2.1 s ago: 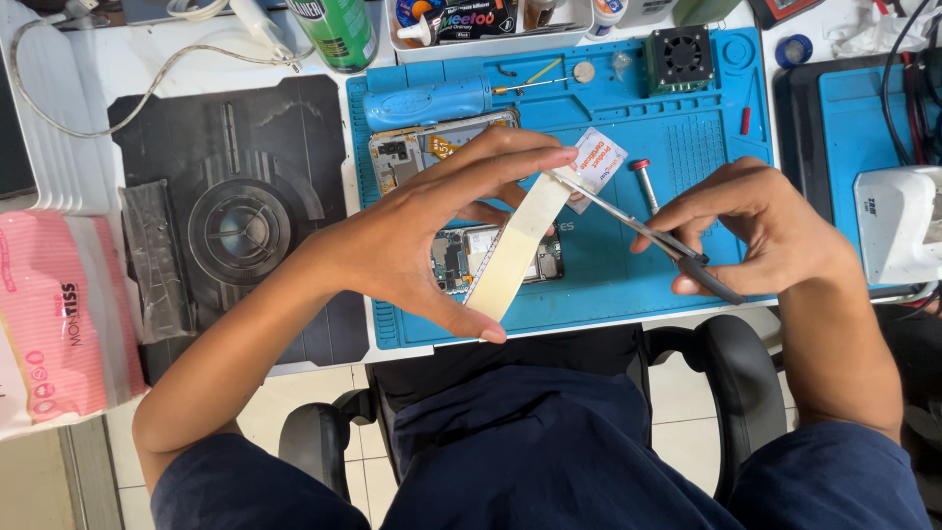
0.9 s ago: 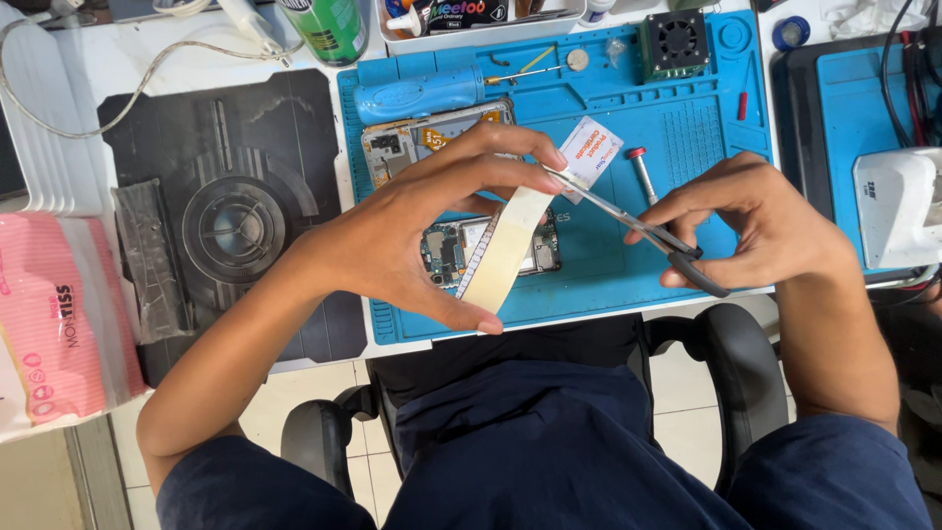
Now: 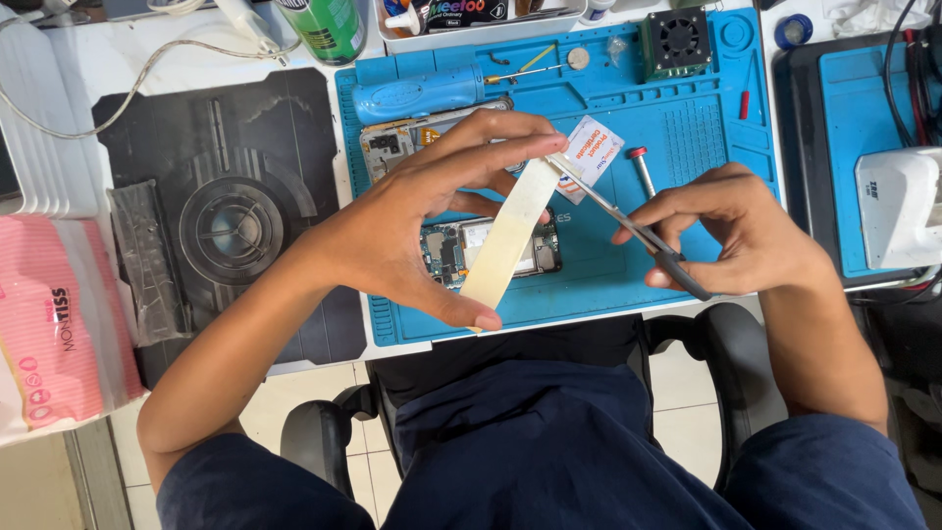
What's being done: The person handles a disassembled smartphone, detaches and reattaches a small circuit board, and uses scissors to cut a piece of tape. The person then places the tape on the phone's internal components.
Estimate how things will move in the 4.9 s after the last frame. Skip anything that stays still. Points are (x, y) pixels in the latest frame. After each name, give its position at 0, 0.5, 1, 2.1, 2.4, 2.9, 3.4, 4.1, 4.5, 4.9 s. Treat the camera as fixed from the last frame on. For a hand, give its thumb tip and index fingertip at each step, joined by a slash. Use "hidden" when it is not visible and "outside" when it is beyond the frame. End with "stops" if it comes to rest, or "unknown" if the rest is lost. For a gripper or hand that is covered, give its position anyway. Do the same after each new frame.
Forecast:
roll of masking tape: (505, 244) (500, 246) (495, 244) (485, 246) (485, 243) (440, 197) (351, 241) (429, 270) (427, 262) (314, 242)
black-handled scissors: (629, 225) (622, 225) (615, 221) (617, 217) (617, 216) (624, 149) (639, 121) (620, 124) stops
small strip of masking tape: hidden hidden hidden hidden hidden (478, 113) (389, 133) (491, 165) (501, 168) (555, 160)
left hand: (491, 327)/(544, 154) (487, 330)/(541, 154) (482, 330)/(534, 152) (478, 315)/(531, 174) (480, 312)/(530, 170) (440, 279)/(459, 114) (366, 308)/(368, 142) (438, 328)/(474, 162) (426, 323)/(458, 183) (352, 268)/(308, 170)
right hand: (650, 284)/(628, 231) (644, 281)/(623, 233) (653, 260)/(622, 225) (653, 254)/(637, 210) (654, 255)/(637, 213) (650, 189)/(668, 143) (667, 150)/(675, 139) (534, 173)/(537, 157) (525, 173)/(526, 170) (576, 167)/(574, 167)

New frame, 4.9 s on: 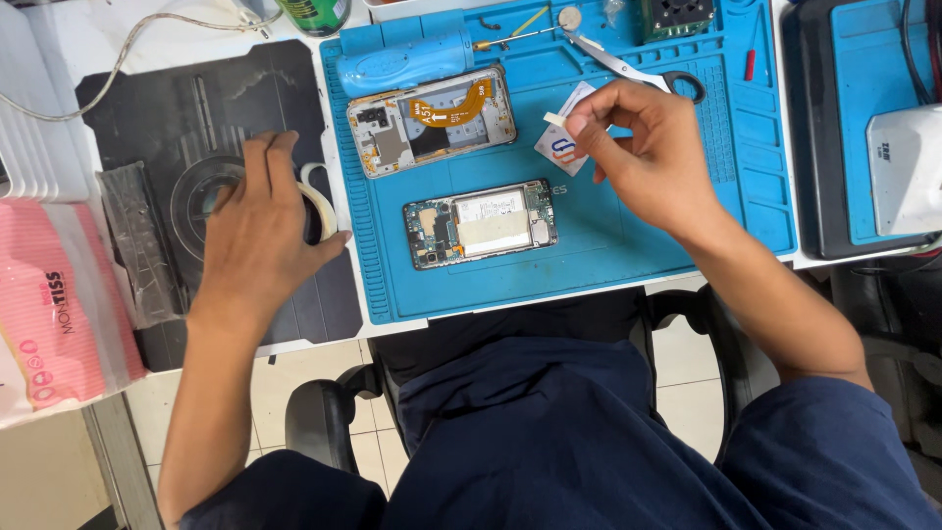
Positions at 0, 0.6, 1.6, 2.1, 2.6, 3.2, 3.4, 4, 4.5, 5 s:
roll of masking tape: (302, 213) (285, 228) stops
opened smartphone with battery and circuit board: (480, 224) (481, 224) (537, 169) (531, 162) (520, 147) (504, 200) (488, 228) stops
small strip of masking tape: (555, 119) (565, 147) (580, 185) (580, 187) (574, 168) (598, 139) (608, 116) (594, 115) (564, 136) (548, 152)
left hand: (346, 239)/(293, 137) (497, 254)/(506, 173) (548, 197)/(505, 146) (554, 210)/(506, 154) (550, 202)/(502, 141) (540, 228)/(539, 163) (529, 250)/(545, 191) (526, 249)/(533, 196) (523, 253)/(523, 204) (548, 170)/(540, 134)
right hand: (577, 127)/(575, 127) (580, 154)/(581, 152) (595, 187)/(601, 179) (593, 192)/(610, 168) (582, 180)/(603, 151) (610, 136)/(613, 132) (619, 113)/(618, 116) (606, 114)/(609, 110) (584, 134)/(584, 130) (566, 147)/(566, 147)

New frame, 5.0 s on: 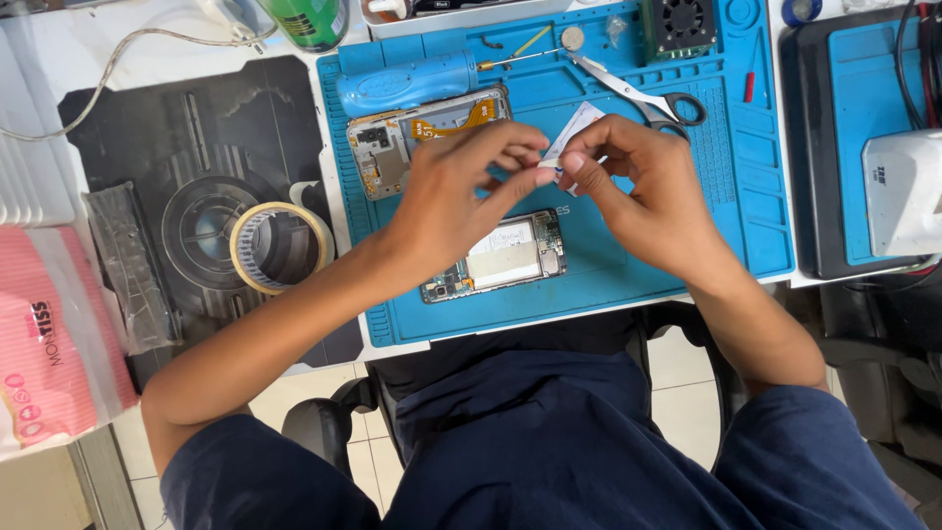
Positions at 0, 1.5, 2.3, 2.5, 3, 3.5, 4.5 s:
black-handled scissors: (634, 97) (633, 147) (579, 175) (577, 174) stops
small strip of masking tape: (551, 165) (539, 144) (535, 134) (536, 133) (532, 130) stops
left hand: (551, 185)/(542, 148) (530, 148)/(524, 136) (526, 153)/(482, 64) (523, 159)/(483, 66) (519, 159)/(479, 70) (520, 156)/(477, 67) (523, 151)/(480, 71)
right hand: (568, 160)/(568, 160) (672, 194)/(668, 113) (581, 251)/(583, 158) (583, 249)/(580, 157) (584, 232)/(582, 151) (588, 230)/(584, 156) (594, 232)/(595, 157)

